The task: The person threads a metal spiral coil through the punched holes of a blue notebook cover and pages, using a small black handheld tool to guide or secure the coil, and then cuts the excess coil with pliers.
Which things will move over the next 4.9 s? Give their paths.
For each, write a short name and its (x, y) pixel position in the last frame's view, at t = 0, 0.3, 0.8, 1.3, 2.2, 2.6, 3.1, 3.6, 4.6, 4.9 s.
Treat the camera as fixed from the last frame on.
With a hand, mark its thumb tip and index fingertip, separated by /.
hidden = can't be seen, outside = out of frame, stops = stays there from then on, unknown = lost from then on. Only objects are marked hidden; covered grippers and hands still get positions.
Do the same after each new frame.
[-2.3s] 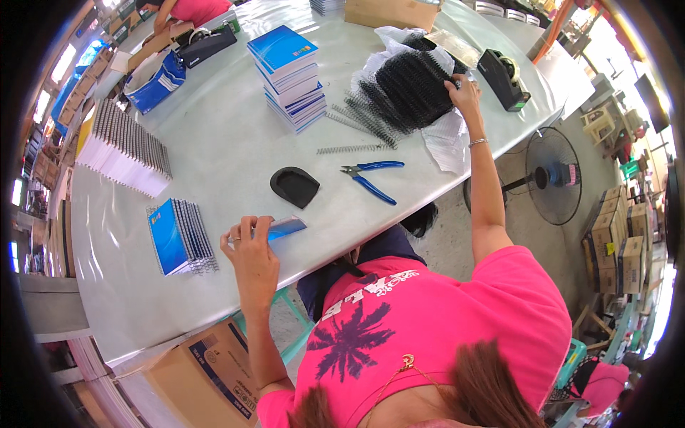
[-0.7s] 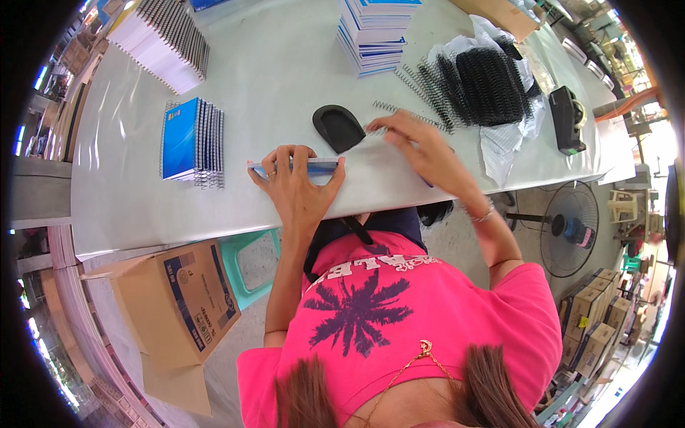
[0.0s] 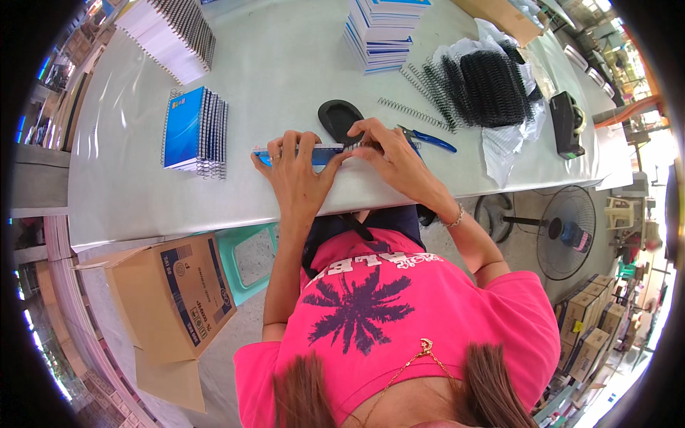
blue notebook: (300, 155) (300, 155) (305, 154) (309, 163) (311, 160) (307, 160) (306, 159) (307, 162) (319, 166) (320, 164)
black spiral coil: (369, 147) (370, 149) (369, 143) (380, 171) (375, 173) (380, 183) (369, 182) (371, 184) (358, 176) (350, 173)
small black handheld tool: (340, 119) (340, 119) (340, 119) (345, 122) (364, 135) (360, 157) (357, 163) (349, 164) (342, 139) (332, 147)
left hand: (341, 154)/(316, 145) (337, 153)/(315, 143) (321, 150)/(275, 135) (321, 167)/(282, 146) (327, 166)/(284, 141) (330, 169)/(283, 134) (335, 171)/(280, 130) (335, 175)/(287, 139) (337, 176)/(291, 139) (334, 175)/(292, 137)
right hand: (359, 150)/(355, 142) (353, 148)/(354, 141) (348, 143)/(349, 137) (350, 140)/(341, 122) (359, 163)/(360, 133) (381, 173)/(363, 155) (371, 178)/(355, 157) (365, 182)/(350, 164) (353, 160)/(344, 143) (355, 181)/(337, 160)

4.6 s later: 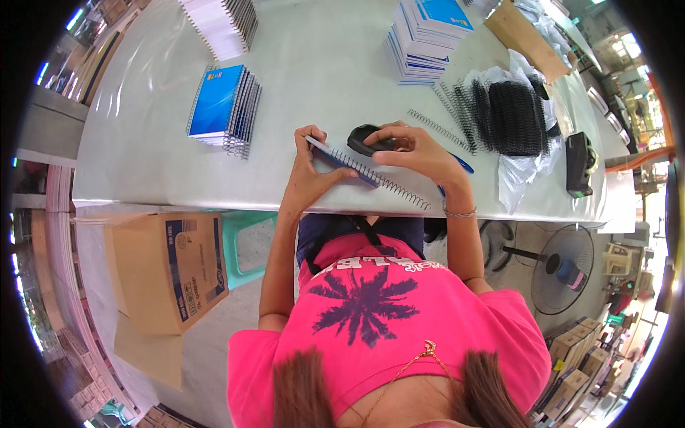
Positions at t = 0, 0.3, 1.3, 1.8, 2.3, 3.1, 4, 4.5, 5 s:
blue notebook: (341, 163) (343, 161) (351, 148) (356, 148) (353, 149) (345, 146) (355, 146) (357, 148) (213, 82)
black spiral coil: (378, 179) (370, 174) (364, 141) (354, 129) (353, 129) (344, 136) (351, 134) (348, 133) (183, 75)
small black handheld tool: (370, 140) (363, 145) (382, 116) stops
blue-handled cutting pliers: (449, 166) (449, 166) (449, 166) (445, 157) (385, 158) (366, 188) (341, 176) (349, 190) (443, 145)
left hand: (357, 175)/(319, 132) (354, 174)/(320, 130) (348, 151)/(320, 125) (335, 142)/(327, 137) (334, 148)/(323, 140) (314, 146)/(309, 145) (321, 157)/(323, 140) (322, 161)/(322, 143) (180, 106)/(177, 107)
right hand: (377, 162)/(371, 145) (378, 181)/(363, 159) (389, 128)/(395, 100) (435, 163)/(444, 145) (372, 169)/(378, 139) (388, 180)/(347, 164) (342, 195)/(346, 155) (342, 198)/(332, 197) (425, 159)/(446, 134)

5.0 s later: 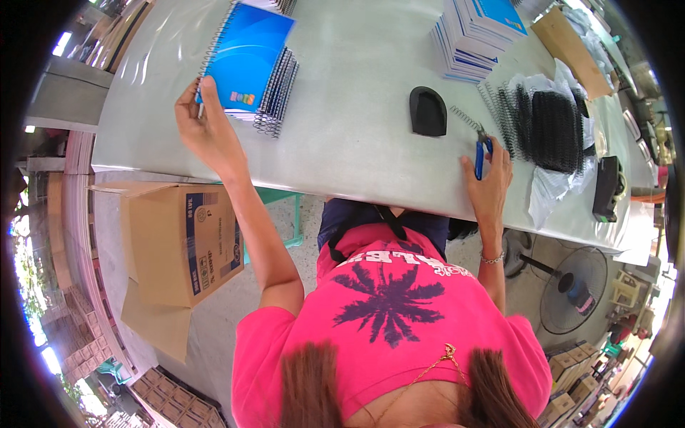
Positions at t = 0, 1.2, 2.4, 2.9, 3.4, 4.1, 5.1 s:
blue notebook: (248, 56) (257, 63) (248, 72) stops
blue notebook: (500, 14) (500, 14) (500, 14) (500, 14) (500, 14) (499, 4) (403, 144)
black spiral coil: (216, 47) (240, 40) hidden hidden hidden (230, 64) (230, 64)
left hand: (211, 79)/(208, 79) (284, 77)/(232, 51) (378, 70)/(380, 50) (391, 97)/(392, 93) (416, 143)/(435, 117) (410, 135)/(423, 114) (377, 142)/(385, 130)
right hand: (462, 160)/(486, 138) (464, 160)/(487, 139) (478, 117)/(509, 105) (502, 21)/(498, 30) (517, 25)/(504, 36) (520, 29)/(513, 34) (577, 153)/(584, 150)

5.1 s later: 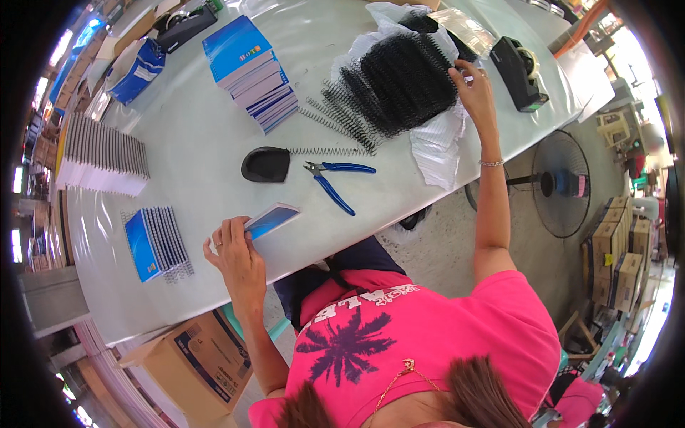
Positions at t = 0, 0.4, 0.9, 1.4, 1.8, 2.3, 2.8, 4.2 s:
blue notebook: (263, 225) (264, 229) (262, 232) (257, 228) (257, 228) (252, 238) (240, 244) (239, 241)
black spiral coil: hidden hidden hidden hidden hidden (433, 83) (352, 120) (302, 210)
left hand: (246, 237)/(246, 222) (278, 227)/(253, 222) (297, 207)/(264, 219) (294, 202)/(267, 211) (296, 205)/(267, 214) (290, 213)/(265, 219) (285, 219)/(262, 225) (283, 218)/(259, 217)
right hand: (450, 72)/(456, 63) (443, 70)/(448, 65) (446, 67)/(454, 61) (450, 70)/(457, 64) (464, 61)/(463, 57) (407, 76)/(434, 48) (335, 124)/(354, 84) (290, 218)/(287, 212)

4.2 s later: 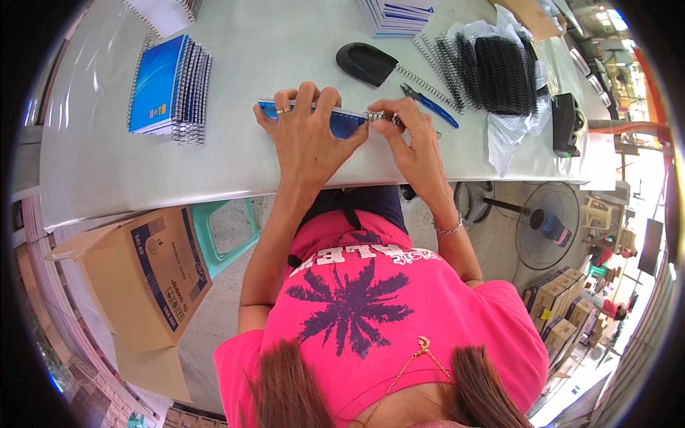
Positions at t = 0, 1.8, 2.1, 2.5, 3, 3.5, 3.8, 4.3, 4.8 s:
blue notebook: (315, 118) (294, 122) (297, 125) (299, 128) (300, 132) (308, 118) (305, 112) (290, 125) (299, 147)
black spiral coil: (396, 122) (372, 124) (368, 121) (365, 125) (366, 119) (366, 113) (365, 117) (360, 119) (375, 158)
left hand: (357, 122)/(335, 106) (308, 114)/(283, 105) (305, 127)/(289, 117) unknown
right hand: (379, 124)/(375, 117) (317, 122)/(323, 107) (321, 130)/(325, 112) (327, 132)/(326, 118) (338, 126)/(338, 105) (363, 118)/(362, 106) (343, 124)/(348, 100) (332, 125)/(336, 112) (339, 158)/(342, 144)

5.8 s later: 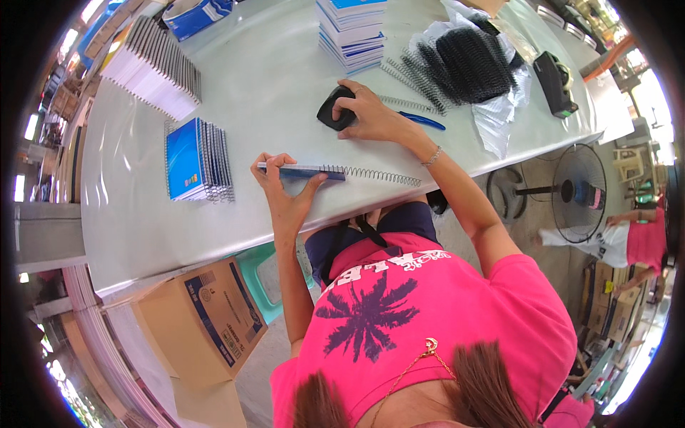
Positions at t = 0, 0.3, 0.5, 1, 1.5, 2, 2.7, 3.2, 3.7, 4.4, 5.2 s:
blue notebook: (302, 172) (302, 172) (304, 171) (304, 174) (305, 173) (315, 174) (320, 160) (325, 158) (327, 161) (328, 154) (201, 139)
black spiral coil: (371, 174) (374, 171) (373, 180) (356, 177) (348, 181) (337, 176) (327, 148) (332, 144) (332, 146) (328, 140) (171, 137)
small black handheld tool: (337, 108) (348, 137) (348, 156) (340, 158) (331, 162) (322, 154) (325, 128) stops
blue-handled cutting pliers: (415, 121) (415, 121) (415, 121) (415, 121) (415, 121) (415, 121) (415, 121) (410, 117) (331, 181) (316, 191) (392, 129)
left hand: (324, 178)/(288, 163) (328, 173)/(288, 159) (325, 174)/(287, 158) (325, 176)/(288, 160) (327, 178)/(277, 149) (324, 180)/(284, 145) (313, 162)/(286, 151) (303, 165)/(293, 158) (303, 167)/(298, 160) (298, 180)/(297, 160) (171, 169)/(162, 159)
right hand: (341, 136)/(336, 117) (373, 149)/(353, 140) (367, 167)/(355, 162) (352, 173)/(336, 157) (349, 185)/(326, 166) (341, 182)/(316, 163) (369, 125)/(369, 99) (401, 131)/(412, 108) (338, 198)/(338, 162) (324, 208)/(321, 175) (386, 137)/(393, 114)

